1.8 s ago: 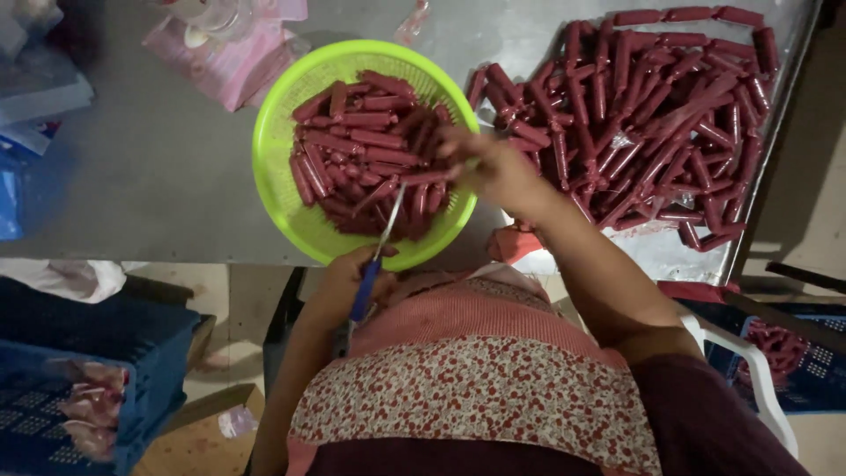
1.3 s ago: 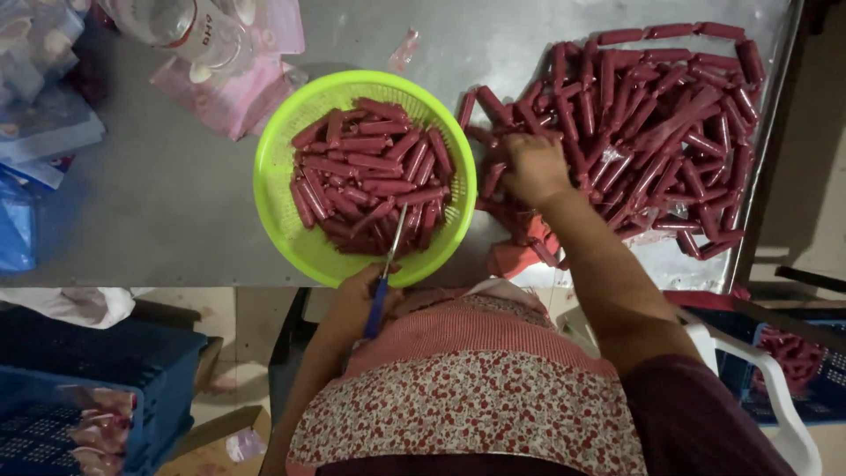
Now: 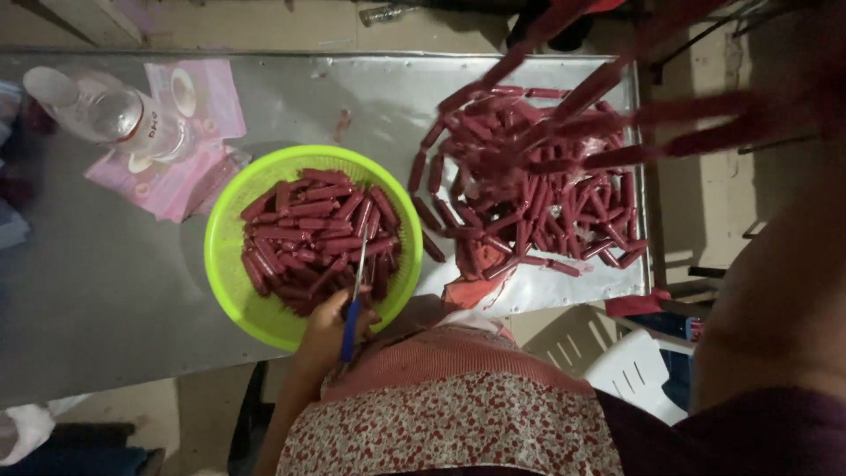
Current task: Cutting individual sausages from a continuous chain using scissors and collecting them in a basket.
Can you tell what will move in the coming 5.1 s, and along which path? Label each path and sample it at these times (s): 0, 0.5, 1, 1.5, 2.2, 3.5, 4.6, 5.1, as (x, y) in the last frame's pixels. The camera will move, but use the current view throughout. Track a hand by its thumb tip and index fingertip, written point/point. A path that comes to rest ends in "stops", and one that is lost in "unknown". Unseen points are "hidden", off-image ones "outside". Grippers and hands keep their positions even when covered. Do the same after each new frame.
blue-handled scissors: (356, 294) (364, 293) (369, 298) (364, 303) (406, 308) (445, 267) (386, 261) (355, 291)
chain of red sausages: (562, 152) (533, 183) (528, 182) (518, 182) (500, 212) (478, 232) (405, 172) (345, 226)
left hand: (377, 317)/(371, 294) (382, 313)/(378, 291) (389, 320)/(380, 301) (383, 322)/(374, 303) (422, 338)/(419, 311) (450, 288)/(451, 268) (377, 281)/(379, 237) (373, 315)/(375, 279)
right hand: (714, 112)/(727, 110) (552, 255)/(558, 252) (511, 220)/(520, 203) (473, 205)/(483, 193) (491, 229)/(487, 221) (476, 251)/(463, 236) (384, 177)/(359, 145) (344, 186)/(329, 215)

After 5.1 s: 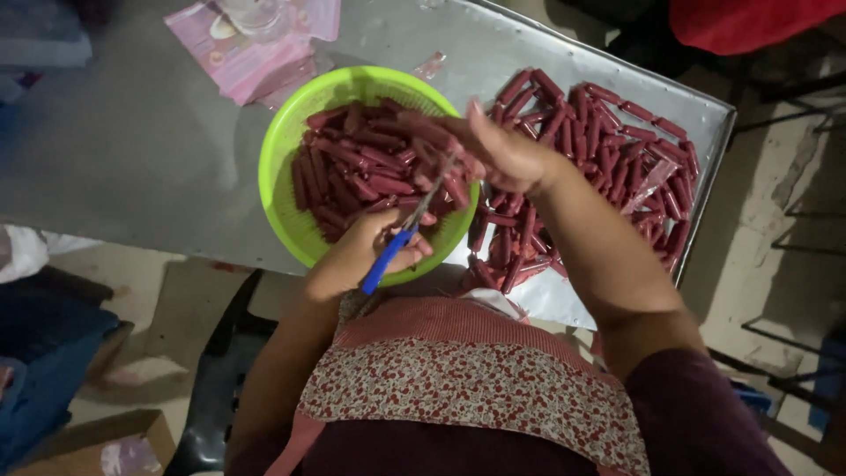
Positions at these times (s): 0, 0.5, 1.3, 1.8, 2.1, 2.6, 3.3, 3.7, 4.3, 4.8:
blue-handled scissors: (410, 227) (407, 234) (385, 220) (410, 224) (410, 219) (413, 217) (370, 224) (373, 231) (392, 254) (370, 228)
chain of red sausages: (443, 152) (429, 187) (430, 166) (424, 162) (426, 160) (432, 157) (582, 175) stops
short string of red sausages: hidden hidden hidden hidden hidden hidden hidden (428, 213) (438, 187) (410, 189)
left hand: (419, 257)/(432, 223) (415, 265)/(419, 233) (381, 248)/(376, 233) (395, 246)/(401, 217) (393, 241)/(401, 216) (396, 233)/(408, 207) (371, 237)/(377, 223) (374, 254)/(370, 225) (402, 289)/(407, 253) (389, 262)/(391, 230)
right hand: (463, 108)/(416, 140) (435, 202)/(442, 205) (447, 128)/(425, 132) (457, 119)/(427, 123) (458, 126)/(428, 136) (462, 126)/(430, 129) (516, 161)/(532, 103) (401, 236)/(422, 214) (449, 211)/(426, 188) (444, 228)/(423, 218)

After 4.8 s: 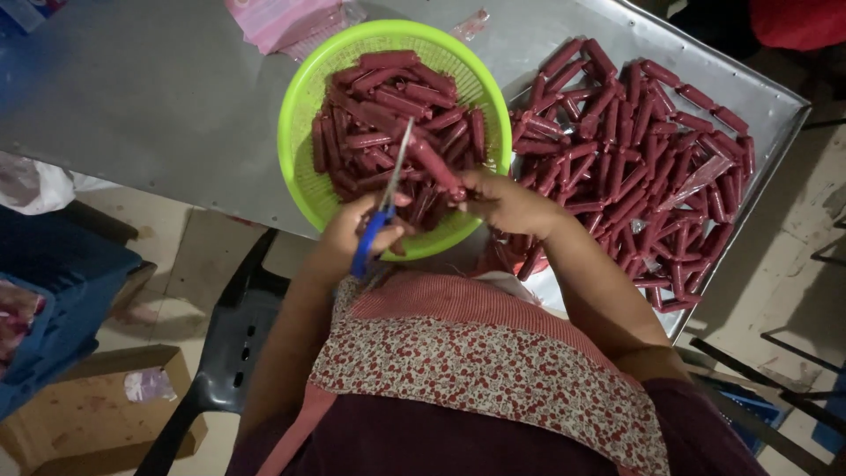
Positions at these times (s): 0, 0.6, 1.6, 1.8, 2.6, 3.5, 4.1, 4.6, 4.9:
blue-handled scissors: (387, 202) (409, 229) (418, 219) (414, 217) (400, 216) (424, 220) (408, 213) (415, 201) (408, 209)
chain of red sausages: (628, 169) (628, 169) (628, 169) (628, 169) (606, 206) (554, 248) (564, 237) (745, 240) (705, 226)
short string of red sausages: (434, 164) (452, 174) (469, 152) (465, 154) hidden hidden hidden hidden hidden
left hand: (403, 241)/(409, 206) (413, 262)/(424, 223) (397, 244)/(407, 206) (394, 243)/(403, 208) (378, 244)/(390, 205) (404, 234)/(423, 208) (386, 229)/(405, 203) (385, 217)/(409, 191) (395, 236)/(406, 204)
right hand: (465, 210)/(444, 196) (465, 193)/(449, 182) (462, 145)/(460, 122) (459, 148)/(456, 124) (523, 282)/(534, 283) (504, 287)/(519, 275) (507, 290)/(508, 287) (778, 283)/(760, 246) (785, 288)/(774, 277)

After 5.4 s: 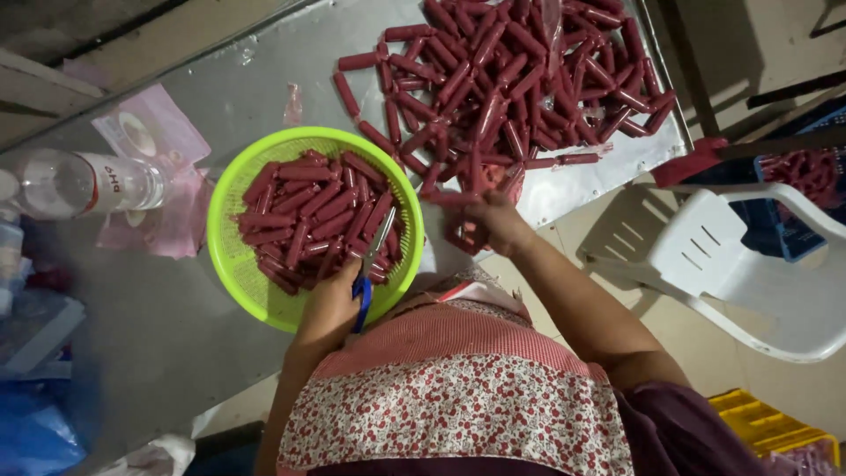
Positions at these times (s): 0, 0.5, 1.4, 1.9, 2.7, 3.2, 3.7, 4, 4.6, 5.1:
blue-handled scissors: (368, 264) (366, 263) (356, 268) (358, 269) (357, 275) (361, 266) (373, 247) (372, 244) (363, 240) (363, 235)
chain of red sausages: (496, 126) (499, 105) (490, 86) (501, 87) (515, 88) (514, 112) (506, 103) (495, 123) (486, 122) (491, 111)
left hand: (371, 293)/(362, 264) (370, 293)/(363, 259) (358, 296)/(353, 263) (358, 301)/(350, 262) (363, 295)/(363, 279) (362, 294)/(357, 260) (372, 276)/(363, 251) (381, 270)/(368, 245) (376, 252)/(355, 241) (380, 251)/(362, 237)
right hand: (463, 205)/(466, 194) (476, 174)/(480, 151) (521, 80)/(523, 86) unknown

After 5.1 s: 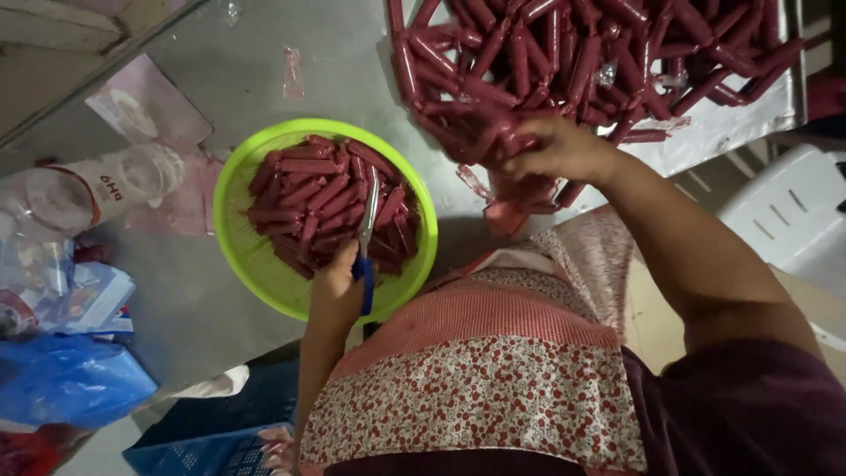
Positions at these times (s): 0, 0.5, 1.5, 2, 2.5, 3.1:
blue-handled scissors: (365, 243) (384, 245) (370, 287) (373, 275) (360, 283) (359, 291)
chain of red sausages: (516, 119) (530, 135) hidden hidden hidden (404, 214)
left hand: (381, 265)/(365, 241) (399, 269)/(382, 237) (369, 317)/(367, 278) (366, 304)/(368, 283) (360, 308)/(366, 281) (371, 315)/(365, 291)
right hand: (507, 177)/(501, 150) (506, 159)/(498, 150) unknown

